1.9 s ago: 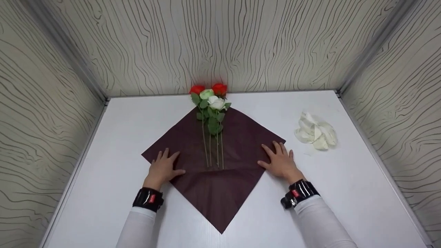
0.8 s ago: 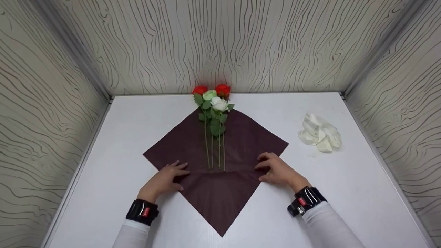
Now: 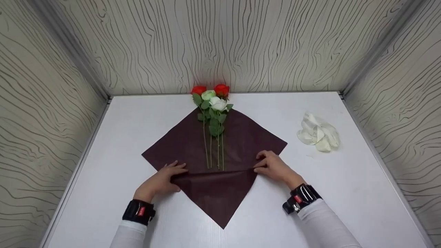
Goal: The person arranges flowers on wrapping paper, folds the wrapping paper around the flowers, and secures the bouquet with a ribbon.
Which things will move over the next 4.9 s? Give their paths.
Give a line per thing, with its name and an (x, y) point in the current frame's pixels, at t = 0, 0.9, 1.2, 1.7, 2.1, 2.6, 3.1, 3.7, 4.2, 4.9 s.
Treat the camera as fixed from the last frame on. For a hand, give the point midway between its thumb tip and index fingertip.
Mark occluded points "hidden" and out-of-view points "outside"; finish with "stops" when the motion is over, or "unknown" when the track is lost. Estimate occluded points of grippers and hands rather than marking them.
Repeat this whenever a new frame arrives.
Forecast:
dark red wrapping paper: (216, 156) (216, 149) (216, 145) stops
left hand: (189, 186) (182, 171) (182, 169) (185, 163) (212, 185) (214, 184) (216, 184) (216, 185) (215, 185) (187, 187)
right hand: (259, 175) (259, 172) (261, 169) (259, 165) (259, 165) (259, 166) (259, 167) (224, 182) (224, 184) (249, 185)

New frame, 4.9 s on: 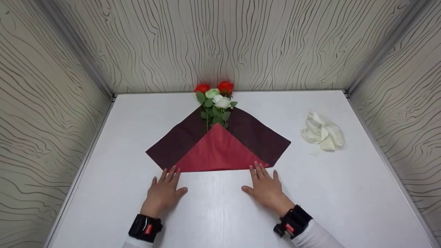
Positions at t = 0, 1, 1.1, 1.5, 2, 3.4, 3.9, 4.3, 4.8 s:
left hand: (190, 185) (194, 183) (202, 182) (224, 180) (212, 182) (177, 165) (171, 165) (174, 165) (185, 159)
right hand: (252, 183) (257, 179) (248, 179) (223, 181) (244, 180) (237, 173) unknown

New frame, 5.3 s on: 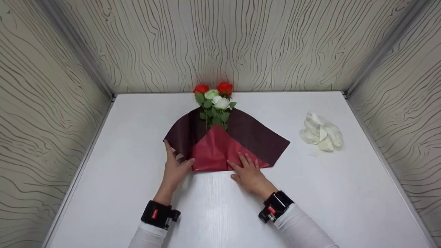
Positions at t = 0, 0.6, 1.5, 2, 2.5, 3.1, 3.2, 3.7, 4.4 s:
dark red wrapping paper: (220, 143) (221, 144) (230, 141) (233, 140) (233, 141) (233, 141) (233, 141) (236, 149) (240, 157)
bunch of red and white roses: (215, 102) (215, 102) (215, 102) (215, 102) (215, 102) (215, 102) (215, 102) (215, 104) (217, 111)
left hand: (185, 155) (198, 167) (225, 152) (229, 162) (230, 170) (232, 169) (231, 169) (227, 171) (229, 182)

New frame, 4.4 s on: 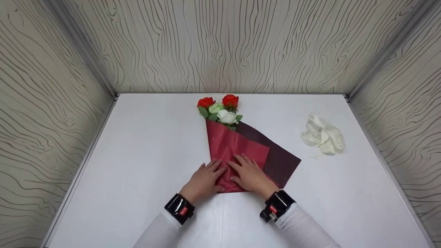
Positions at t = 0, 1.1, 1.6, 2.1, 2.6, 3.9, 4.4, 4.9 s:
left hand: (230, 183) (218, 144) (218, 139) (218, 138) (220, 150) (222, 179) (221, 194) (220, 180)

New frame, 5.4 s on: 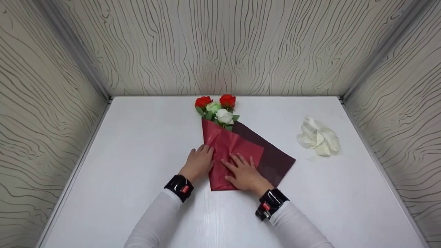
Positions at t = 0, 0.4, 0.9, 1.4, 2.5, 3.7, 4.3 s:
left hand: (219, 161) (220, 150) (216, 141) (218, 146) (223, 190) (226, 192) (232, 195)

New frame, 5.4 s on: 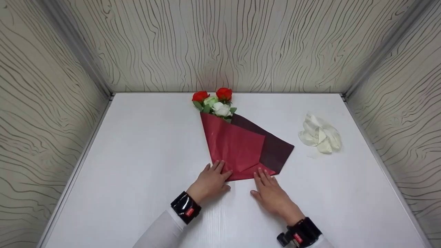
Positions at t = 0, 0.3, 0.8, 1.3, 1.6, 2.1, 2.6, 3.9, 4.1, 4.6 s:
dark red wrapping paper: (236, 147) (236, 147) (237, 147) (237, 147) (237, 146) (237, 146) (236, 146) (214, 145) stops
left hand: (236, 185) (236, 185) (236, 185) (237, 185) (236, 185) (234, 185) (232, 183) (226, 196) (227, 190) (227, 178)
right hand: (259, 188) (269, 188) (269, 184) (272, 176) (275, 169) (273, 174) (263, 170) (232, 183) stops

